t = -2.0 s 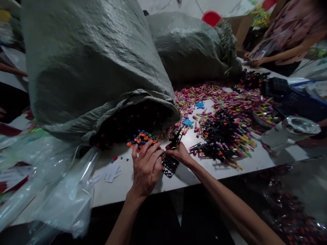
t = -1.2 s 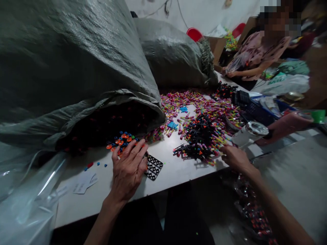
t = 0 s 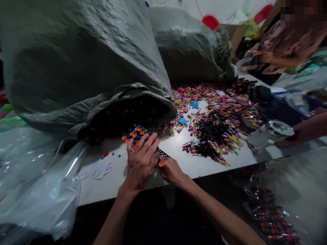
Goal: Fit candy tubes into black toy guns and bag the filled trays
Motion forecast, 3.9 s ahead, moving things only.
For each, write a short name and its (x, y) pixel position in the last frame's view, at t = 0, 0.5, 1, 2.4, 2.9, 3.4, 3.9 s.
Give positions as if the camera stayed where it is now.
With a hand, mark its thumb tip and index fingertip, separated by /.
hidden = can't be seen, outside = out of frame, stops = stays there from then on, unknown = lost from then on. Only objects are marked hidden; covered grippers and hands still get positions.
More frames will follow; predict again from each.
black toy gun with candy tube: hidden hidden hidden (219, 134) (203, 137) (170, 142) hidden
left hand: (158, 154)/(163, 141) (160, 160)/(167, 152) (160, 161)/(166, 153) (162, 158)/(167, 145) (162, 157)/(167, 148) (161, 157)/(166, 147) (163, 154)/(168, 142)
right hand: (162, 171)/(158, 169) (230, 139)/(227, 137) (220, 146)/(223, 151) (220, 139)/(220, 138) (201, 144)/(202, 142) (164, 149)/(164, 150) (202, 142)/(201, 139)

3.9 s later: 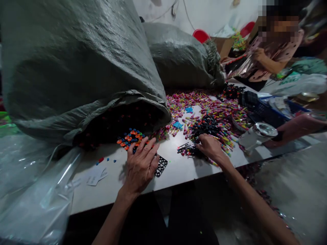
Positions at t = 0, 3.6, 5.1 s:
left hand: (156, 157)/(161, 146) (147, 160)/(152, 155) (158, 162)/(158, 147)

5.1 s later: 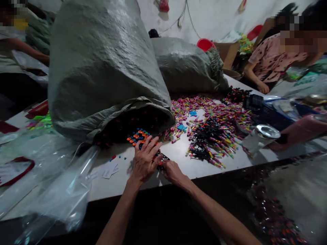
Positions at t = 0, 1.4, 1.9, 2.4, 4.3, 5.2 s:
left hand: (162, 157)/(162, 145) (154, 156)/(160, 150) (157, 159)/(163, 152) (157, 155)/(163, 145) (158, 154)/(163, 144) (155, 156)/(162, 145)
right hand: (162, 173)/(160, 171) (167, 164)/(168, 164) (168, 165)/(170, 164) unknown

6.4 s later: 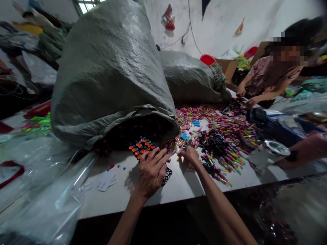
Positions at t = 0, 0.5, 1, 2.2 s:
black toy gun with candy tube: (186, 146) (181, 147) (173, 169) hidden
right hand: (182, 153)/(186, 154) (180, 163)/(180, 161) (169, 177)/(168, 174) (168, 168)/(168, 165)

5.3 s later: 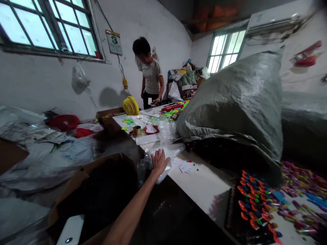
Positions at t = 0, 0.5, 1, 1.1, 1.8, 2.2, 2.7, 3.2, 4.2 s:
clear plastic bag: (165, 162) (165, 158) (183, 139) (183, 153) (189, 174) (191, 193) (222, 166) (245, 149) (253, 172)
left hand: (170, 159)/(167, 151) (179, 151)/(178, 148) (183, 125)/(181, 131) (181, 135)/(179, 140) (179, 162)/(179, 164) (214, 187)/(204, 184) (227, 176)/(223, 182) (215, 140)/(215, 139) (236, 175)/(239, 176)

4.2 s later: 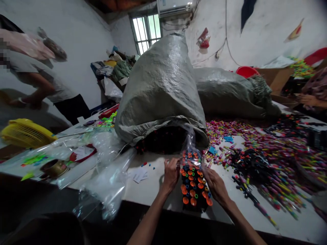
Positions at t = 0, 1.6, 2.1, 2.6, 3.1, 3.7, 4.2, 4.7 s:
black perforated tray: (194, 185) hidden hidden hidden (178, 227) (178, 228) hidden hidden
clear plastic bag: (191, 151) hidden hidden hidden (179, 185) (177, 188) outside (199, 236)

